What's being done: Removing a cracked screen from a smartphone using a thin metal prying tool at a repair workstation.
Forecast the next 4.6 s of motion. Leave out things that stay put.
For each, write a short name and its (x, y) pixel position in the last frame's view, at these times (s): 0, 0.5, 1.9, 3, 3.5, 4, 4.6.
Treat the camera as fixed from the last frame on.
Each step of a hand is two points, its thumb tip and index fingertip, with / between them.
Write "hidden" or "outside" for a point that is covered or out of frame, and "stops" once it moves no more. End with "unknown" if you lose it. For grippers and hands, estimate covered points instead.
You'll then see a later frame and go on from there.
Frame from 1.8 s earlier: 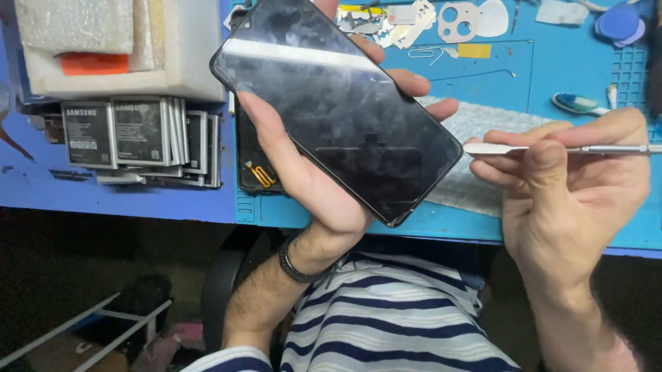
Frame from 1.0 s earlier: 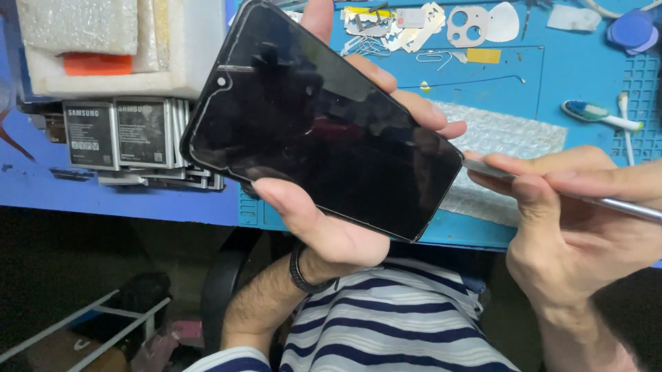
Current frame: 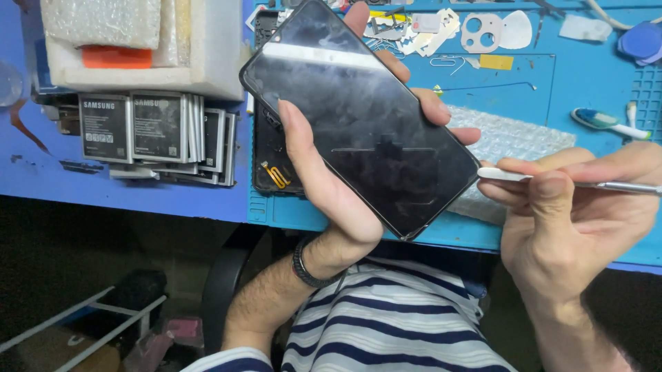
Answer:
black smartphone with cracked screen: (360, 120) (346, 121) (370, 129) (385, 124) (387, 122) stops
thin metal prying tool: (612, 186) (613, 194) (615, 200) (598, 216) (592, 216) (590, 214) (578, 210)
left hand: (288, 100)/(360, 20) (267, 129)/(338, 14) (299, 113)/(358, 30) (355, 87)/(393, 41) (354, 83)/(398, 36) (354, 80)/(403, 41) (358, 84)/(411, 32)
right hand: (547, 165)/(564, 166) (536, 166)/(512, 165) (558, 171)/(572, 170) (529, 171)/(568, 186) (519, 182)/(566, 186) (512, 178)/(558, 184) (508, 185)/(540, 186)

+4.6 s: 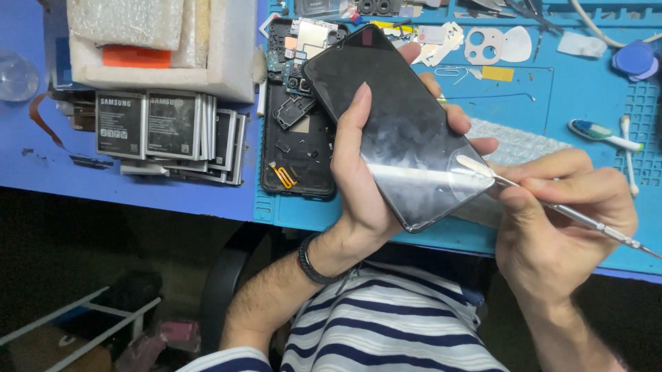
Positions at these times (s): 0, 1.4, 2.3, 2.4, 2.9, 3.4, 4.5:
black smartphone with cracked screen: (398, 127) (371, 126) (371, 127) (371, 127) (376, 129) (397, 130) (397, 132)
thin metal prying tool: (574, 215) (560, 227) (546, 242) (544, 242) (547, 236) (551, 221) (590, 205)
left hand: (369, 90)/(420, 43) (329, 94)/(372, 47) (333, 95)/(372, 48) (336, 95)/(371, 46) (374, 97)/(367, 54) (398, 101)/(408, 52) (380, 101)/(404, 48)
right hand: (508, 190)/(539, 192) (491, 197)/(525, 203) (474, 218)/(506, 218) (473, 219)/(505, 219) (469, 213)/(504, 215) (479, 202)/(516, 206) (547, 175)/(570, 188)

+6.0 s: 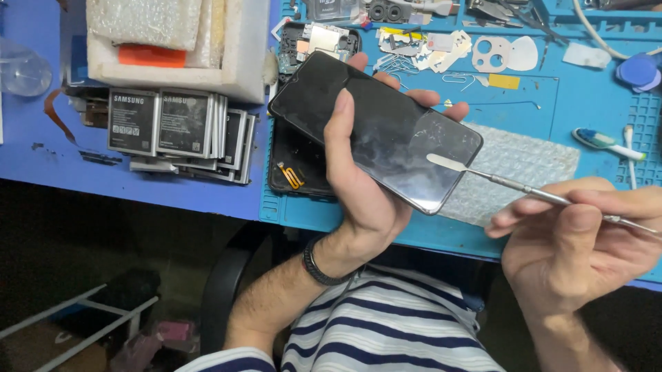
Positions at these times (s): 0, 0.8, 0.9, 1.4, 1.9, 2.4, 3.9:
black smartphone with cracked screen: (376, 132) (386, 130) (391, 130) (403, 134) (394, 136) (384, 137) (377, 132)
thin metal prying tool: (553, 198) (529, 209) (521, 210) (530, 202) (553, 189) (570, 182) (583, 252)
left hand: (346, 100)/(368, 57) (362, 96)/(392, 53) (370, 95)/(399, 55) (381, 96)/(414, 56) (368, 100)/(404, 56) (353, 103)/(387, 57) (361, 104)/(372, 49)
right hand: (584, 203)/(586, 200) (547, 218)/(548, 201) (536, 223)/(538, 204) (536, 207)/(545, 190) (568, 189)/(560, 192) (591, 190)/(599, 187) (616, 273)/(611, 255)

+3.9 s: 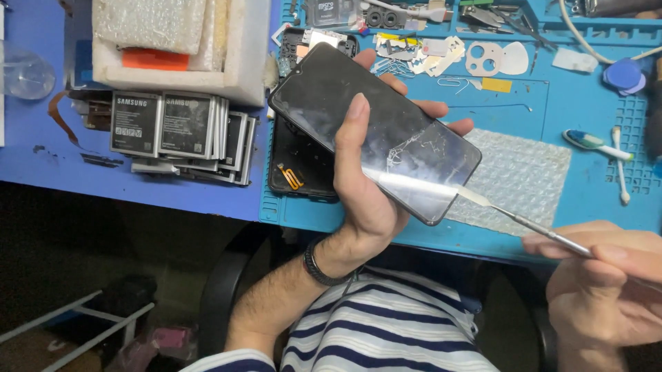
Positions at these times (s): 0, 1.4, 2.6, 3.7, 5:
black smartphone with cracked screen: (376, 132) (422, 141) (406, 137) (409, 133) (393, 132)
thin metal prying tool: (577, 249) (556, 215) (506, 237) (488, 258) (586, 260)
left hand: (361, 105)/(372, 53) (418, 100)/(449, 72) (423, 108)/(429, 78) (419, 88)/(418, 73) (374, 89)/(396, 60)
right hand: (609, 268)/(604, 251) (545, 204)/(539, 200) (502, 255)/(510, 246) (487, 271)/(490, 262) (645, 289)/(559, 273)

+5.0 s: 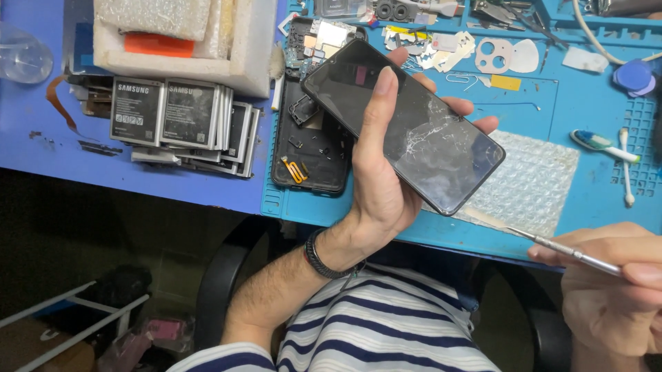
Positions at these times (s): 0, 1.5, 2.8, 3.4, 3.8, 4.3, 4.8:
thin metal prying tool: (592, 261) (517, 270) (540, 264) (528, 255) (522, 253) stops
left hand: (387, 82)/(410, 53) (390, 92)/(431, 64) (393, 86)/(416, 47) (424, 100)/(416, 51) (425, 99)/(411, 50) (422, 98)/(413, 52) (416, 97)/(412, 53)
right hand: (652, 292)/(563, 273) (516, 293)/(518, 273) (522, 266)/(537, 255) (516, 273)/(533, 257) (514, 258)/(526, 245) (511, 265)/(544, 258) (511, 259)/(546, 256)

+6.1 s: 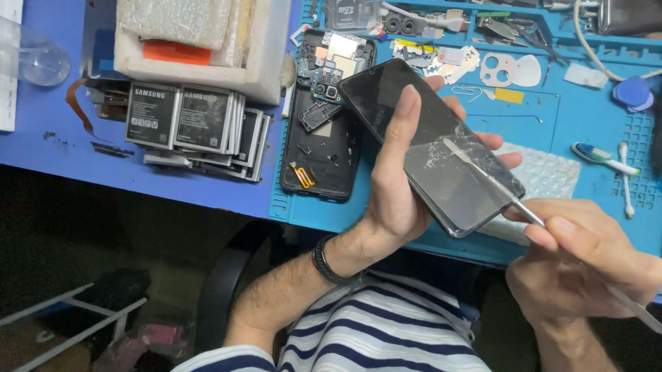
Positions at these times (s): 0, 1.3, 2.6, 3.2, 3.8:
black smartphone with cracked screen: (432, 147) (460, 159) (460, 157) (450, 156) (454, 156)
thin metal prying tool: (540, 223) (553, 245) (508, 269) (537, 239) (509, 251)
left hand: (407, 98)/(446, 81) (455, 103)/(499, 113) (490, 118)/(502, 145) (454, 107)/(479, 100) (480, 120)/(478, 106)
right hand: (534, 222)/(552, 223) (545, 246)/(572, 255) (503, 288)/(524, 280) (530, 251)/(555, 246) (506, 267)/(524, 272)

